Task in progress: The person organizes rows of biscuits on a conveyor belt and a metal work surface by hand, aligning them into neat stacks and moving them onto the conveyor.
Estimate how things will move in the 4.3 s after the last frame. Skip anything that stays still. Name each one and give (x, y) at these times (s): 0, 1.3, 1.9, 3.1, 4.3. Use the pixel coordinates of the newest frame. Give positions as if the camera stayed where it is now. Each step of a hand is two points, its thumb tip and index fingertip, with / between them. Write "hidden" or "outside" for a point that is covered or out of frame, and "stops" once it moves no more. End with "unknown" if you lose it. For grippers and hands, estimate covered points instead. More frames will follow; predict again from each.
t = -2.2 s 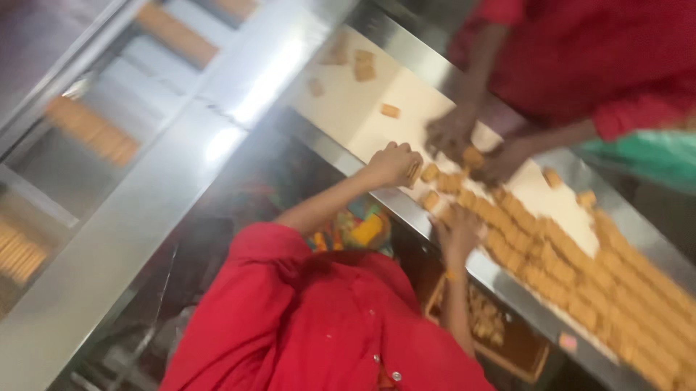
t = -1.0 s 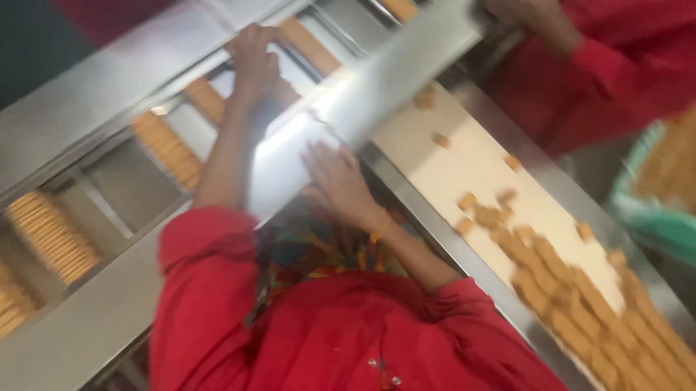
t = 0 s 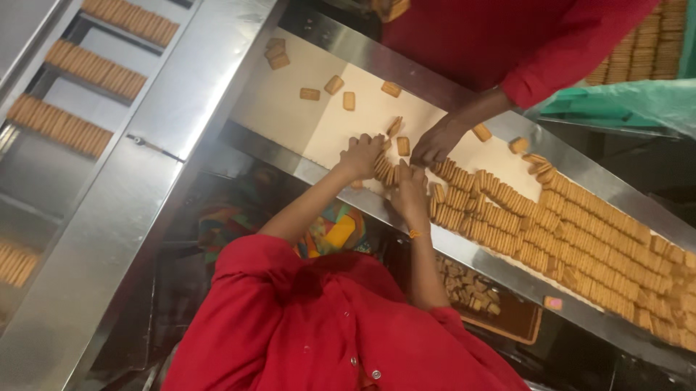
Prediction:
stack of golden biscuits: (386, 169) (372, 168) (355, 163) (413, 165) (138, 143)
left hand: (373, 170)/(381, 137) (352, 180)/(352, 168) (326, 139)/(333, 133) (360, 139)/(348, 112) (174, 144)/(152, 111)
right hand: (397, 186)/(404, 159) (399, 206)/(390, 190) (357, 181)/(353, 154) (408, 177)/(426, 152) (185, 145)/(164, 106)

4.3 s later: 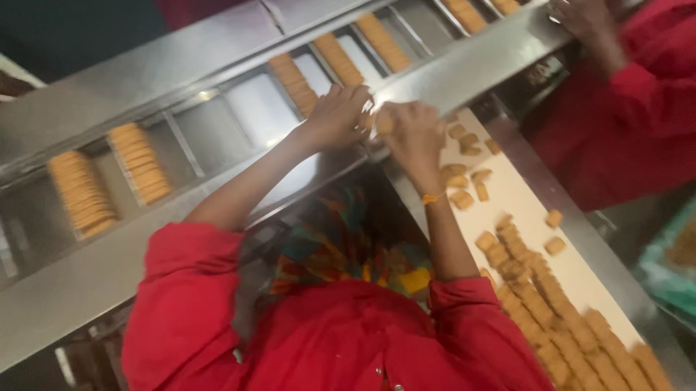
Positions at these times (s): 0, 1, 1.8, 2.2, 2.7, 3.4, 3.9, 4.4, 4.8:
stack of golden biscuits: (376, 122) (336, 96) hidden hidden hidden hidden hidden hidden hidden
stack of golden biscuits: hidden hidden (531, 309) (538, 312) (523, 295) (519, 269) (425, 64) (403, 56) hidden
left hand: (365, 132)/(369, 103) (342, 62)/(346, 60) (497, 279)/(522, 279) (512, 290)/(523, 279) (490, 282)/(518, 266) (502, 265)/(523, 248) (413, 83)/(419, 51) (399, 37)/(401, 37) (452, 84)/(469, 65)
right hand: (377, 138)/(388, 105) (345, 208)/(347, 176) (546, 334)/(572, 318) (531, 339)/(577, 320) (524, 330)/(552, 307) (521, 306)/(551, 295) (422, 83)/(432, 53) (393, 69)/(413, 48) (407, 130)/(419, 110)

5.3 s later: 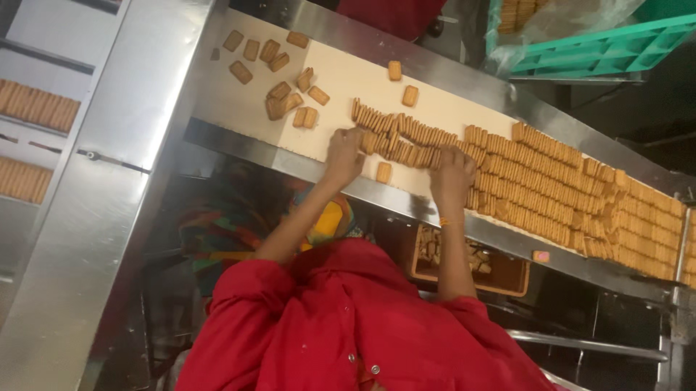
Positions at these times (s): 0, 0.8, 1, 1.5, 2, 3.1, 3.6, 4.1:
stack of golden biscuits: (400, 152) (383, 153) (379, 151) (367, 149) (200, 33) hidden hidden hidden
stack of golden biscuits: (413, 129) (413, 129) (413, 129) (413, 129) (413, 129) (413, 129) (398, 129) (376, 124)
left hand: (359, 155)/(359, 130) (374, 151)/(377, 135) (378, 141)/(371, 135) (350, 148)/(354, 129) (175, 40)/(164, 18) (225, 51)/(225, 25) (375, 142)/(383, 114) (360, 135)/(367, 112)
right hand: (433, 168)/(437, 146) (384, 170)/(390, 146) (373, 167)/(384, 139) (372, 167)/(379, 147) (181, 54)/(173, 13) (265, 182)/(256, 168) (409, 149)/(414, 124) (375, 150)/(375, 113)

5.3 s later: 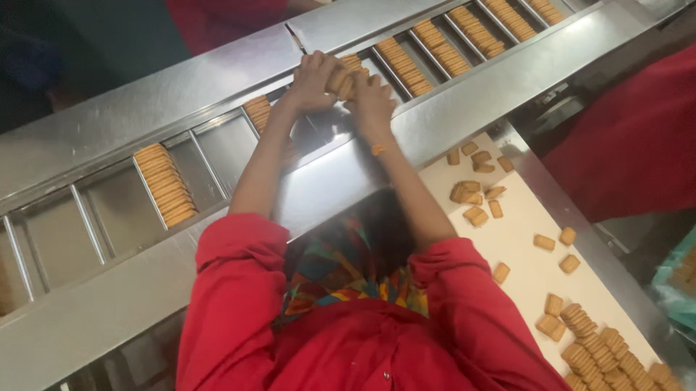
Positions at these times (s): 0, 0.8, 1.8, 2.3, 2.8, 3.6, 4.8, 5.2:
stack of golden biscuits: (343, 83) (326, 96) (369, 110) stops
stack of golden biscuits: hidden hidden hidden (499, 240) (519, 233) (513, 256) (539, 238) (534, 208)
left hand: (338, 101)/(343, 73) (306, 66)/(309, 60) (454, 188)/(459, 182) (439, 185)/(448, 178) (448, 183)/(458, 173) (464, 236)/(461, 229) (471, 260)/(477, 255) (484, 287)/(489, 279)
right hand: (345, 109)/(355, 75) (355, 115)/(355, 93) (479, 228)/(478, 214) (502, 239)/(514, 239) (513, 233)/(515, 228) (529, 259)/(536, 244) (530, 232)/(554, 227) (528, 203)/(532, 207)

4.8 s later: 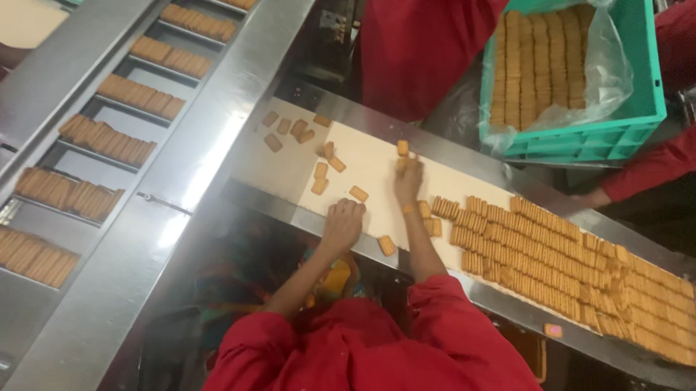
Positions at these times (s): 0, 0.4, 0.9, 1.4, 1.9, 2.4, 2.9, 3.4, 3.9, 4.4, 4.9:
stack of golden biscuits: (403, 164) (389, 140) (391, 177) (388, 174) (361, 198) (361, 199) (367, 202) (365, 198) (362, 195) (373, 203) (382, 201)
left hand: (361, 219)/(363, 211) (380, 236)/(381, 227) (378, 239)/(376, 229) (366, 231)/(369, 215) (360, 203)/(349, 189) (348, 208)/(354, 184) (354, 210)/(358, 191) (363, 209)/(360, 182) (362, 199)/(351, 177) (360, 200)/(363, 187) (384, 208)/(387, 182)
right hand: (394, 163)/(408, 148) (381, 138)/(387, 140) (389, 182)/(390, 172) (386, 181)/(392, 162) (361, 211)/(362, 191) (362, 216)/(364, 182) (372, 214)/(374, 188) (363, 215)/(364, 190) (366, 207)/(366, 186) (376, 214)/(374, 191) (387, 202)/(398, 185)

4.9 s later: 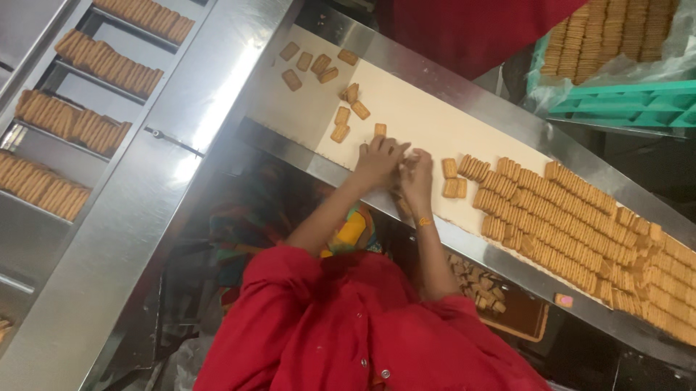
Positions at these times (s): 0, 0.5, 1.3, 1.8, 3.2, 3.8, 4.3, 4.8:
stack of golden biscuits: (398, 165) (367, 164) (365, 163) (354, 163) outside outside (44, 166) outside
left hand: (399, 172)/(405, 146) (398, 184)/(402, 171) (394, 184)/(393, 173) (385, 187)/(386, 173) (9, 240)/outside outside (124, 288)/(130, 279) (83, 290)/(75, 282)
right hand: (403, 166)/(416, 149) (441, 162)/(446, 145) (428, 182)/(437, 168) (418, 204)/(423, 183) (126, 210)/(99, 189) outside (26, 142)/outside (137, 245)/(120, 246)

